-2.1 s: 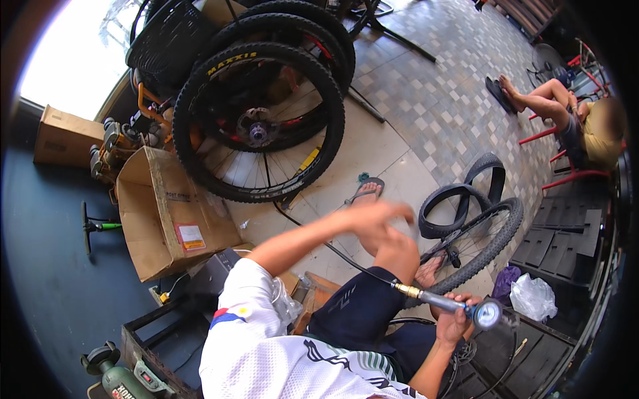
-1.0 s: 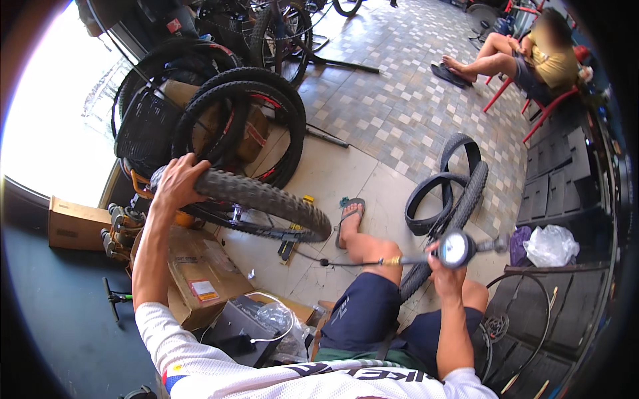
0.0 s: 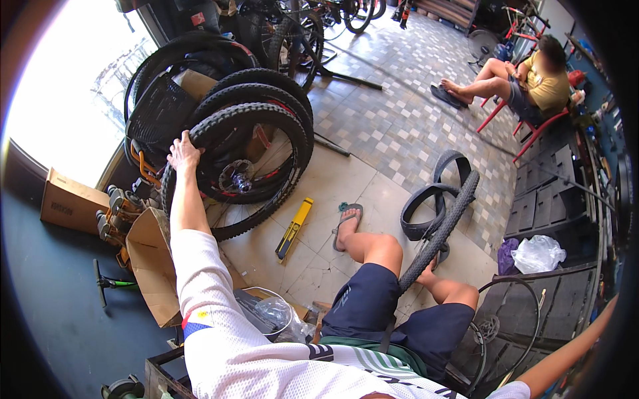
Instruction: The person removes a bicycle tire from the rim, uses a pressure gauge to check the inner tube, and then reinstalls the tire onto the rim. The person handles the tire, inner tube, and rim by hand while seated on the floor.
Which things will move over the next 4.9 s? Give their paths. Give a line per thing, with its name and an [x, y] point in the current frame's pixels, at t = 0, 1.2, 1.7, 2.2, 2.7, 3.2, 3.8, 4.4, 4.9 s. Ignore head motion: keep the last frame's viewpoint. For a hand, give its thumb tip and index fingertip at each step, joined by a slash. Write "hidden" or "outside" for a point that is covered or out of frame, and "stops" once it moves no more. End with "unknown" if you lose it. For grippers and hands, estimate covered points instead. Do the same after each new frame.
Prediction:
bicycle wheel with gray knobby tire: [439, 231] [447, 252] [452, 252] [465, 260] [475, 259] [464, 249] [461, 255] stops
tire inflator with pressure gauge: hidden [546, 321] [487, 264] [467, 281] [460, 278] [468, 280] [447, 259] stops
left hand: [202, 150]/[187, 131] [441, 226]/[427, 213] [447, 230]/[443, 212] [459, 243]/[455, 219] [471, 238]/[465, 237] [473, 212]/[456, 195] [440, 241]/[439, 219] stops
right hand: [606, 228]/[612, 225] [550, 319]/[543, 313] [481, 285]/[491, 263] [460, 301]/[464, 279] [457, 296]/[469, 274] [460, 297]/[457, 284] [442, 276]/[440, 266] stops

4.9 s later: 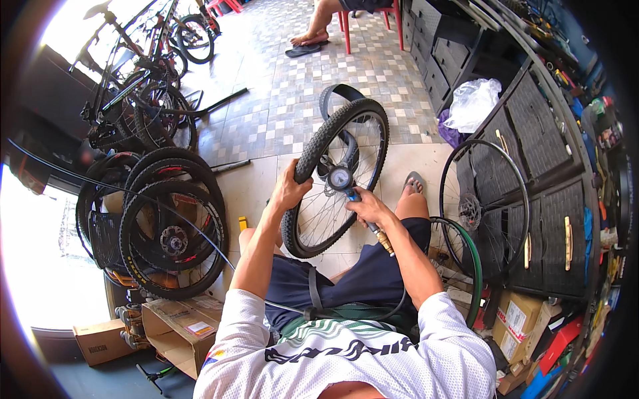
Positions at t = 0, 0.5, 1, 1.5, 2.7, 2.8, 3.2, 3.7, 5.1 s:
bicycle wheel with gray knobby tire: [335, 178] [335, 177] [334, 177] [335, 177] [337, 177] [338, 178] [338, 178] [340, 177] [344, 164]
left hand: [311, 180]/[301, 162] [310, 179]/[302, 160] [310, 179]/[302, 160] [313, 179]/[303, 159] [315, 179]/[307, 157] [315, 179]/[307, 157] [315, 180]/[307, 158] [314, 178]/[307, 157] [329, 140]/[310, 148]

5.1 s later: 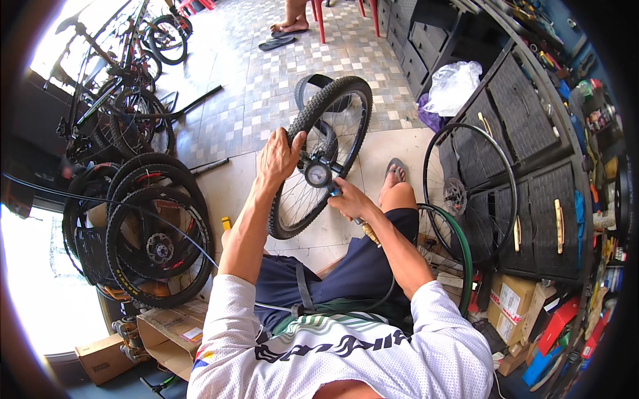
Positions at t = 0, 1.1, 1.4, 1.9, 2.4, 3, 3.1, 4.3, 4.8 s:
bicycle wheel with gray knobby tire: [321, 158] [317, 158] [315, 158] [316, 159] [314, 159] [311, 163] [308, 161] [308, 144] [313, 113]
tire inflator with pressure gauge: [324, 181] [324, 180] [323, 180] [324, 182] [321, 181] [325, 187] [325, 184] [361, 167] [344, 219]
left hand: [303, 134]/[284, 143] [297, 142]/[309, 145] [298, 145]/[306, 146] [298, 147]/[307, 148] [297, 146]/[305, 148] [298, 148]/[307, 150] [298, 147]/[305, 149] [286, 119]/[292, 125] [287, 86]/[296, 100]
right hand: [331, 201]/[329, 190] [333, 201]/[331, 187] [332, 202]/[331, 187] [330, 202]/[332, 188] [332, 202]/[331, 188] [338, 205]/[338, 191] [340, 205]/[340, 193] [351, 185]/[363, 184] [337, 233]/[351, 233]

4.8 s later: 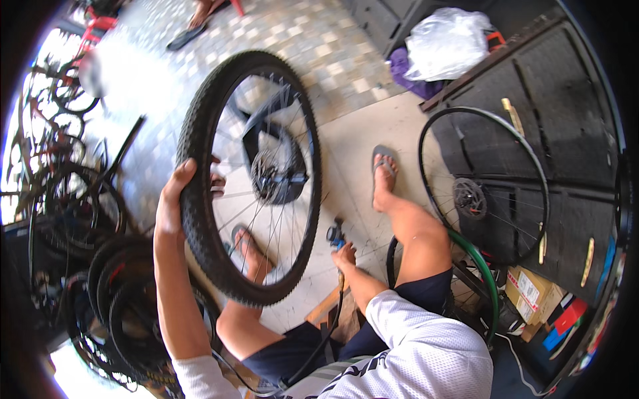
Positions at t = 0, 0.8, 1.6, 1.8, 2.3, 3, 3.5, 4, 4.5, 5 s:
bicycle wheel with gray knobby tire: [251, 178] [321, 204] [322, 197] [315, 197] [315, 201] [312, 203] [316, 206] [313, 208] [318, 213] [303, 226]
tire inflator with pressure gauge: [336, 239] [340, 253] stops
left hand: [188, 160]/[215, 161] [271, 163]/[275, 167] [266, 148]/[269, 156] [258, 148]/[263, 154] [253, 157]/[260, 161] [254, 156]/[262, 159] [261, 160]/[266, 165] [261, 162]/[264, 165] [258, 171]/[265, 170] [259, 205]/[269, 195]

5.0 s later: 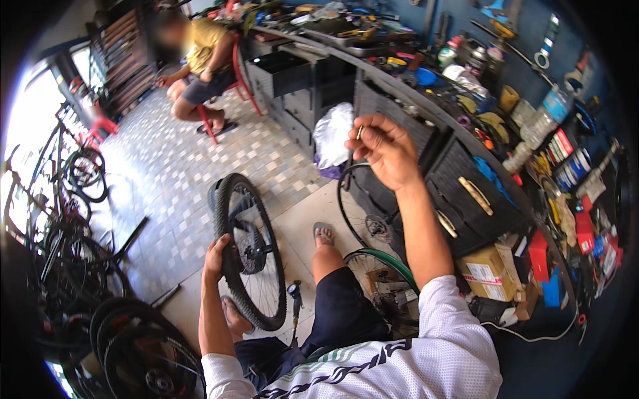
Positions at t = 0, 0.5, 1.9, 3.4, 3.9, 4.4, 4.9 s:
bicycle wheel with gray knobby tire: [251, 251] [244, 258] stops
small metal valve part: [359, 133] [285, 196] [231, 265] [235, 268] [231, 268] stops
left hand: [225, 235]/[232, 237] [224, 244]/[229, 246] [219, 258]/[225, 258] [227, 263]/[230, 260] stops
right hand: [369, 130]/[358, 120] [283, 203]/[278, 190] [232, 262]/[235, 261] [231, 260]/[230, 267] stops

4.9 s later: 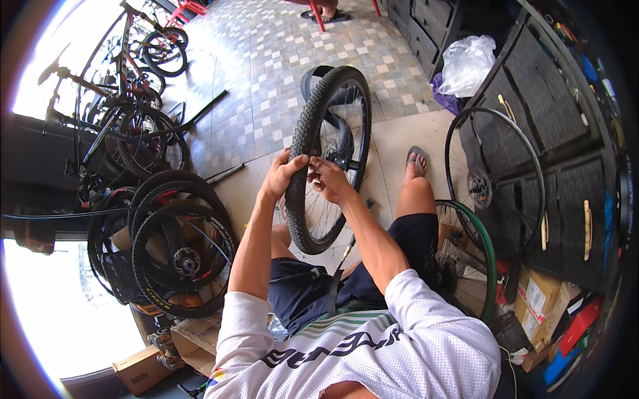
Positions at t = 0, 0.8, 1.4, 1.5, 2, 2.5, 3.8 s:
bicycle wheel with gray knobby tire: [329, 160] [328, 162] [326, 162] [328, 158] [335, 156] [345, 146] [328, 146]
left hand: [305, 156]/[310, 155] [311, 159]/[313, 155] [304, 135]/[282, 140] [306, 129]/[284, 134] [314, 116]/[291, 120] [326, 95]/[313, 101] [315, 117]/[302, 121]
right hand: [313, 158]/[310, 162] [317, 165]/[316, 165] [312, 162]/[312, 164] [335, 155]/[336, 156] [446, 129]/[451, 125] unknown

